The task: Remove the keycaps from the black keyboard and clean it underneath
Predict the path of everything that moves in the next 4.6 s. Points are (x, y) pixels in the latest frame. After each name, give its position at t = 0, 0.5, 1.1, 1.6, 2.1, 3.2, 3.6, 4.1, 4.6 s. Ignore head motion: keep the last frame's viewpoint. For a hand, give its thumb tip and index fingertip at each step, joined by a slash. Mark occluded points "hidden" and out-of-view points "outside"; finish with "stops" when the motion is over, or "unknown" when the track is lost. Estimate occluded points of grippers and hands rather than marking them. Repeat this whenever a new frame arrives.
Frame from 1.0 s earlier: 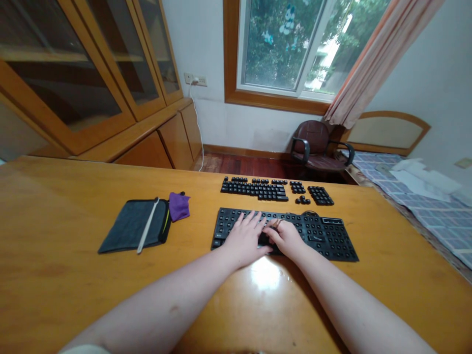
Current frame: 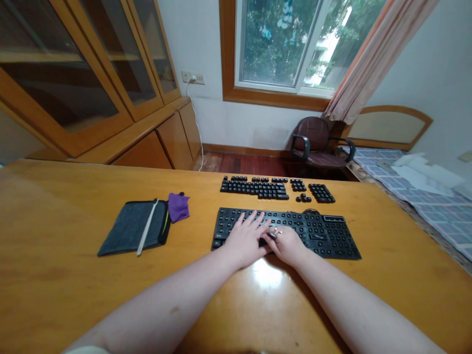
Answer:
metal keycap puller: (274, 233) (284, 224) (287, 228) (285, 232) (291, 225) (271, 227) (266, 191) (256, 197) (257, 194)
black keycap: hidden (271, 234) (267, 232) (265, 233) (269, 229) (261, 221) (260, 196) hidden hidden
left hand: (272, 247)/(272, 221) (273, 242)/(269, 222) (270, 238)/(273, 231) (268, 237)/(275, 231) (266, 228)/(273, 227) (260, 220)/(263, 212) (247, 211)/(253, 207) stops
right hand: (263, 237)/(263, 239) (280, 220)/(276, 227) (274, 230)/(270, 233) (272, 237)/(266, 237) (278, 227)/(271, 231) (268, 229)/(262, 223) (262, 195)/(258, 191) (256, 198)/(254, 197) (257, 198)/(257, 197)

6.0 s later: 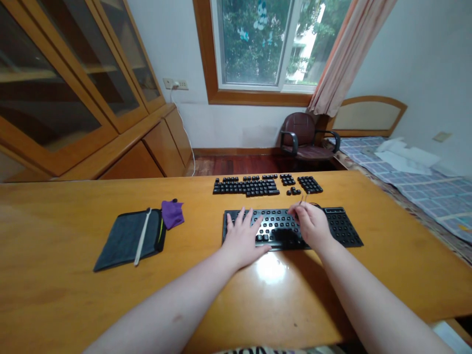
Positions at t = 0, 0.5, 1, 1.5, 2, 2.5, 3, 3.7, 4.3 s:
metal keycap puller: (300, 204) (278, 223) (274, 233) (274, 227) (290, 223) (294, 223) (292, 228) stops
black keycap: hidden hidden hidden hidden (272, 237) (272, 234) (267, 232) (266, 228) (254, 215)
left hand: (271, 249)/(264, 217) (274, 250)/(270, 223) (273, 249)/(271, 225) unknown
right hand: (295, 206)/(288, 213) (272, 226)/(271, 228) (267, 239)/(267, 241) (270, 233)/(268, 238) (283, 220)/(282, 234) (283, 225)/(284, 241) (278, 232)/(271, 234) stops

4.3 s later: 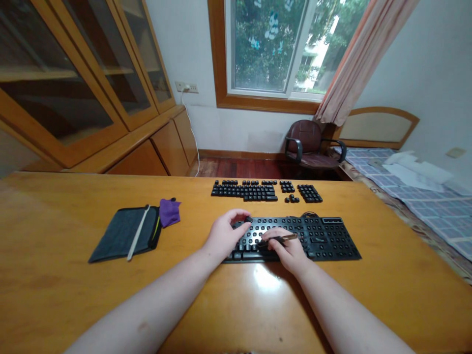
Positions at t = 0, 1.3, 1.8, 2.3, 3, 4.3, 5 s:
metal keycap puller: (282, 238) (280, 239) (277, 232) (269, 230) (265, 238) (272, 230) (273, 236)
black keycap: (248, 220) (240, 199) stops
left hand: (250, 224)/(249, 217) (240, 200)/(242, 200) (252, 230)/(254, 221) (256, 255)/(254, 227) (257, 256)/(254, 227) (257, 262)/(257, 228) (253, 248)/(255, 241)
right hand: (271, 240)/(264, 243) (270, 239)/(263, 241) (267, 235)/(264, 236) (265, 233)/(266, 238) (258, 245)/(259, 249) (272, 230)/(267, 233) (266, 240)/(259, 239)

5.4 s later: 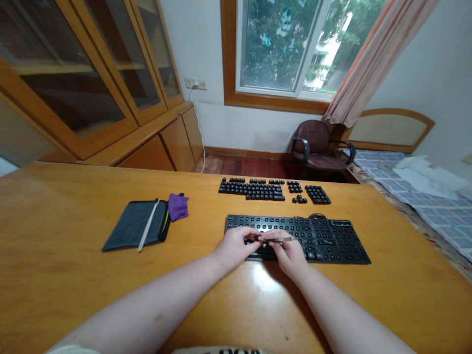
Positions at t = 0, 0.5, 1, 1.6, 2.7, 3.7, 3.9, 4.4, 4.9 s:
metal keycap puller: (277, 240) (281, 239) (282, 239) (282, 240) (288, 239) (287, 238) (286, 238) (277, 232) (273, 231)
black keycap: (257, 239) (260, 237) (260, 236) (258, 235) (242, 199) hidden hidden hidden hidden
left hand: (259, 243)/(263, 238) (259, 241)/(262, 232) (259, 239)/(263, 232) (257, 240)/(262, 231) (241, 202)/(242, 201) (244, 198)/(244, 197) (246, 196)/(244, 195) (246, 246)/(239, 218) (248, 259)/(241, 218)
right hand: (272, 241)/(263, 242) (274, 240)/(265, 239) (275, 240)/(266, 238) (274, 241)/(266, 240) (280, 240)/(273, 239) stops

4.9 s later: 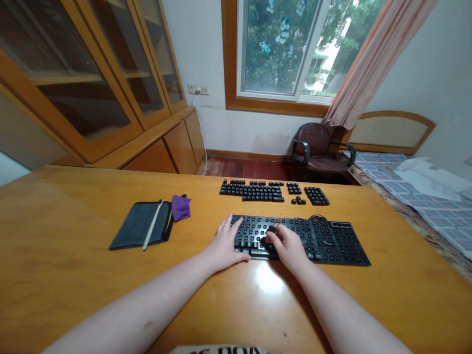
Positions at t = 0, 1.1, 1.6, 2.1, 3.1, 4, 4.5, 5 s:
metal keycap puller: (271, 231) (269, 235) (269, 235) (279, 232) (282, 233) (282, 233) (283, 233) (284, 246)
left hand: (248, 258)/(241, 219) (255, 259)/(260, 232) (254, 255)/(259, 232) (254, 256)/(259, 232) (263, 240)/(266, 235) (261, 237)/(265, 232) (262, 234)/(265, 230) (263, 234)/(257, 229)
right hand: (269, 233)/(270, 238) (265, 237)/(266, 241) (266, 238)/(268, 243) (276, 231)/(275, 234) (275, 236)/(269, 235) (274, 234)/(268, 235) (276, 234)/(271, 234) (274, 245)/(267, 243)

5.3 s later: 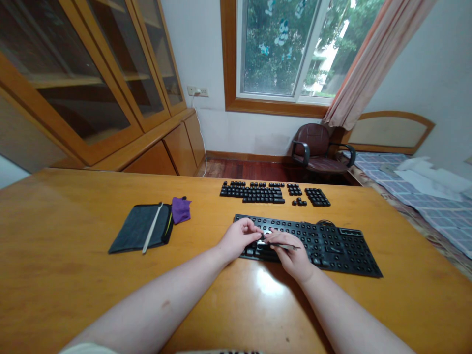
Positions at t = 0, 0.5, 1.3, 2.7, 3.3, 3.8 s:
metal keycap puller: (283, 246) (283, 241) (281, 240) (280, 240) (278, 240) (273, 233)
black keycap: (263, 236) (251, 222) (239, 198) (242, 204) (241, 202) (240, 200)
left hand: (264, 237)/(252, 232) (252, 219)/(248, 217) (238, 202)/(240, 199) (240, 205)/(244, 204) (239, 196)/(243, 194) (244, 241)/(238, 225)
right hand: (273, 246)/(267, 246) (273, 243)/(267, 243) (274, 242)/(268, 242) (273, 242)/(268, 241) (270, 242)/(266, 241) (267, 237)/(267, 242)

